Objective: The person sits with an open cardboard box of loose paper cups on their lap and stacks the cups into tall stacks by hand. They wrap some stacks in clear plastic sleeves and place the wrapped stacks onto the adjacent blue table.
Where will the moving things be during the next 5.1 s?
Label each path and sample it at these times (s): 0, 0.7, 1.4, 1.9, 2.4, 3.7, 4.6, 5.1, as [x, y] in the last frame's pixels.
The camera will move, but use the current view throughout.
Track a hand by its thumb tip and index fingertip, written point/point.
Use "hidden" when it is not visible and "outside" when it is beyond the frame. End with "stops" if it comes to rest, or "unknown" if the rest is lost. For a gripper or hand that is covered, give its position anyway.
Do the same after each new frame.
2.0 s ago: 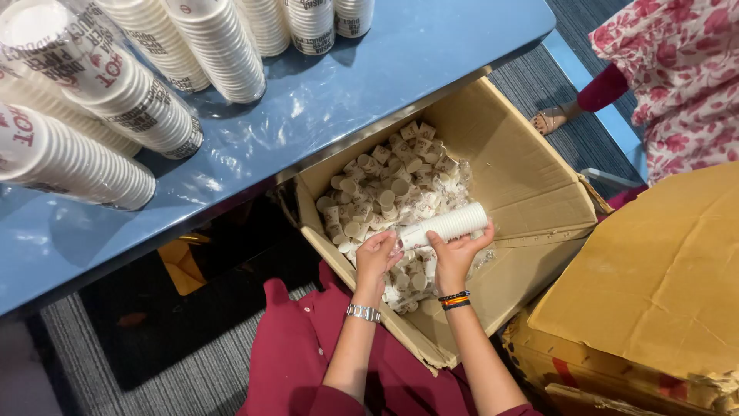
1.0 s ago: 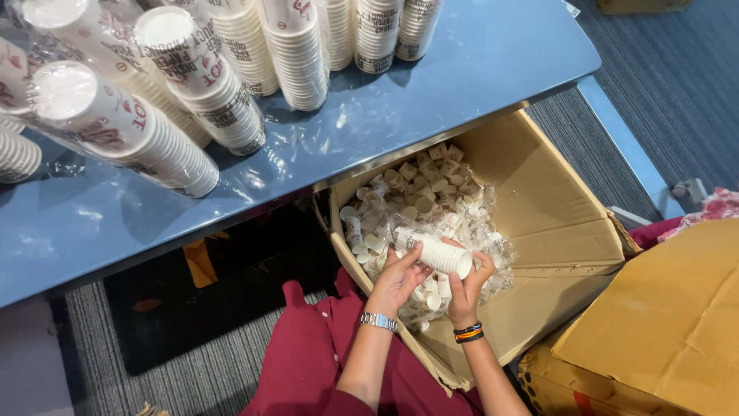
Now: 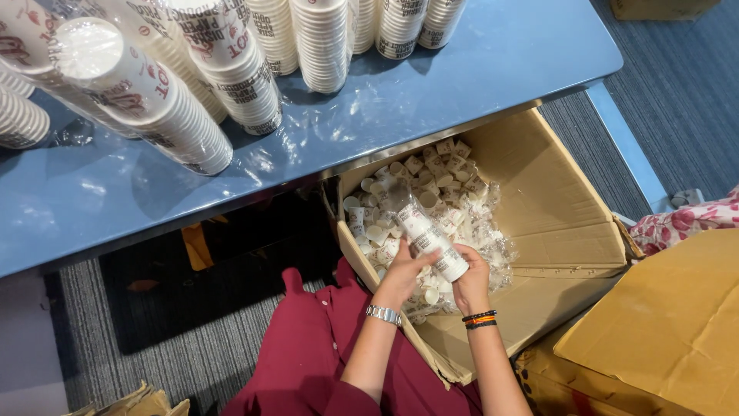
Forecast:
stack of paper cups in clear plastic sleeve: [432, 243] [419, 243] [437, 262] [427, 262] [433, 258] [374, 107] [284, 71] [284, 71]
left hand: [439, 252]/[415, 227] [438, 247]/[410, 229] [428, 268]/[428, 240] [409, 253]/[417, 238] [429, 239]/[416, 223] [398, 197]/[306, 152] [407, 234]/[403, 217] [409, 231]/[408, 215]
right hand: [449, 258]/[452, 245] [443, 268]/[438, 248] [438, 263]/[441, 249] [429, 279]/[423, 263] [437, 268]/[433, 258] [348, 152]/[392, 110] [445, 243]/[449, 233] [430, 274]/[429, 264]

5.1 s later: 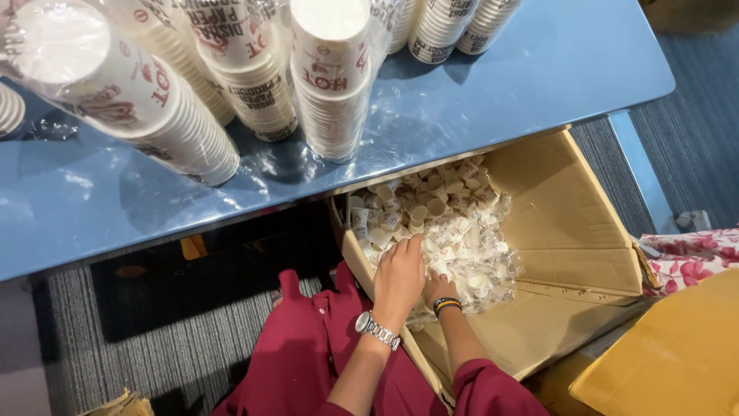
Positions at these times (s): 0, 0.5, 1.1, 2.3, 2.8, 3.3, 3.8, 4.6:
short stack of white paper cups: hidden [420, 254] [425, 258] [413, 246] [429, 251] [408, 230] [411, 224] [413, 237]
left hand: [418, 253]/[419, 237] [423, 277]/[416, 236] [424, 278]/[415, 249] [418, 246]/[407, 241] [432, 245]/[423, 243] [406, 228]/[402, 228] [407, 229]/[399, 225] [393, 222]/[405, 227]
right hand: [425, 290]/[425, 279] [430, 266]/[422, 260] [432, 266]/[424, 269] [434, 288]/[441, 265] [437, 273]/[441, 262] [424, 238]/[416, 222] [399, 292]/[399, 275] [422, 251]/[418, 223]

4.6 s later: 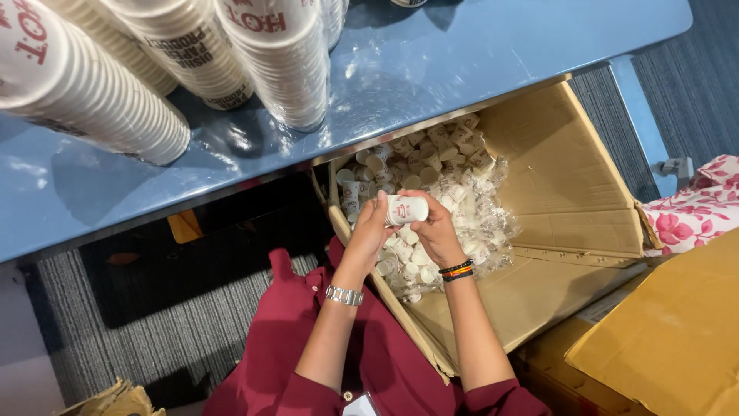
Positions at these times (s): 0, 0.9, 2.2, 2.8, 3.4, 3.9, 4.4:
short stack of white paper cups: [403, 209] [388, 197] [381, 189] [382, 197] [410, 224] [404, 231] [398, 220]
white paper cup with red print: hidden hidden hidden [449, 202] [437, 261] [421, 237] hidden
white paper cup with red print: hidden hidden hidden [439, 227] [448, 286] [439, 246] [416, 221]
left hand: [382, 194]/[395, 198] [375, 190]/[381, 190] [360, 188]/[367, 180] [368, 193]/[374, 186] [402, 216]/[405, 211] [409, 221]/[400, 220] [393, 205]/[407, 207]
right hand: [412, 224]/[408, 194] [428, 196]/[431, 189] [390, 199]/[388, 187] [430, 247]/[436, 205] [461, 259]/[432, 241] [449, 224]/[432, 222] [399, 239]/[411, 201]

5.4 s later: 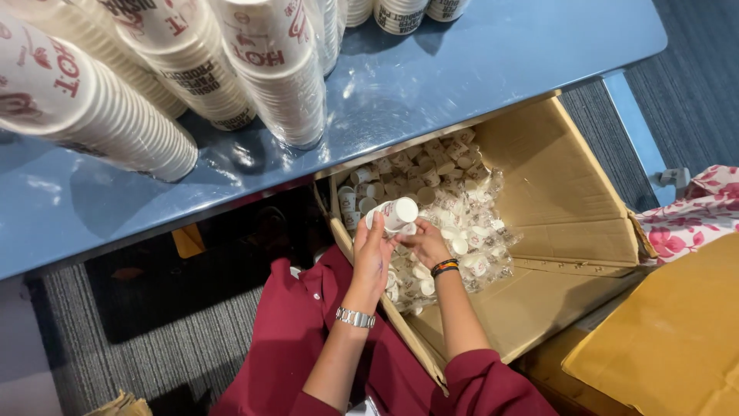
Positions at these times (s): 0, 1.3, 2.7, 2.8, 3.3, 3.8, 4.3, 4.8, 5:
short stack of white paper cups: [391, 216] [395, 226] [399, 229] [399, 228] [391, 222] [395, 225] stops
white paper cup with red print: hidden hidden hidden hidden [429, 201] [413, 218] hidden hidden hidden
white paper cup with red print: hidden hidden hidden hidden hidden hidden hidden [448, 197] [420, 221]
left hand: [374, 215]/[382, 208] [384, 226]/[383, 214] [393, 225]/[391, 221] [392, 224]/[394, 219] [384, 219]/[382, 217] [394, 219]/[394, 216] [394, 224]/[388, 222] [391, 222]/[391, 220] [388, 223]/[390, 221]
right hand: [404, 238]/[405, 223] [406, 234]/[405, 228] [400, 274]/[402, 255] [400, 273]/[400, 259] [444, 196]/[436, 188] [447, 201]/[438, 191] [403, 256]/[399, 249] [445, 207]/[448, 191] [421, 238]/[420, 199]

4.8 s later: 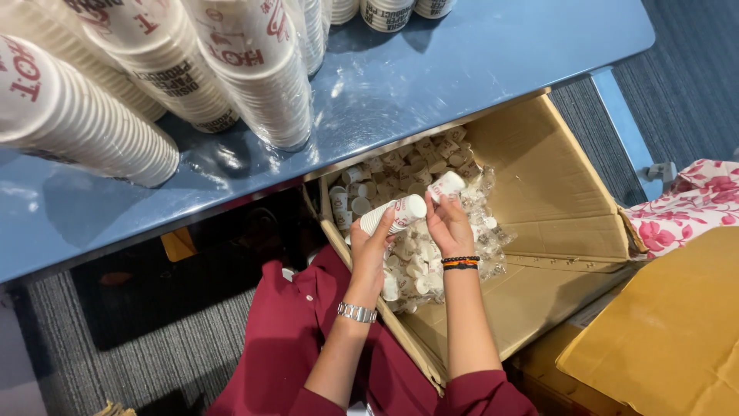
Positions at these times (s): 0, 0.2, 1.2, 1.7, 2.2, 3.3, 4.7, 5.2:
short stack of white paper cups: [393, 216] [392, 217] [401, 225] [392, 221] [395, 225] [397, 221] [410, 217] [407, 213]
white paper cup with red print: [446, 187] [419, 209] hidden hidden hidden hidden hidden hidden
right hand: [443, 197]/[446, 181] [420, 227]/[420, 188] [400, 270]/[406, 259] [420, 226]/[422, 211] [394, 320]/[384, 307] [468, 194]/[445, 188] [398, 297]/[394, 279] [438, 206]/[441, 188]

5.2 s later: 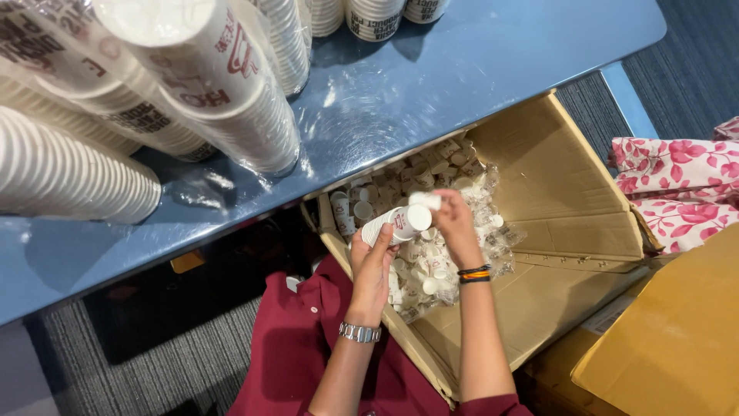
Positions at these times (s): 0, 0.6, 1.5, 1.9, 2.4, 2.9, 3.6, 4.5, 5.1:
short stack of white paper cups: [395, 225] [397, 224] [392, 226] [402, 221] [400, 219] [403, 219] stops
white paper cup with red print: [425, 201] [412, 216] hidden hidden hidden hidden hidden hidden hidden
white paper cup with red print: hidden hidden hidden [490, 189] [417, 214] hidden hidden hidden hidden
white paper cup with red print: hidden hidden hidden hidden hidden hidden [462, 198] [433, 208] hidden
right hand: [430, 214]/[432, 194] [442, 190]/[429, 179] [393, 233]/[388, 230] [489, 207]/[489, 173] [420, 235]/[402, 197] [433, 245]/[429, 224] [455, 208]/[471, 182] [454, 238]/[460, 229] [493, 195]/[489, 184]

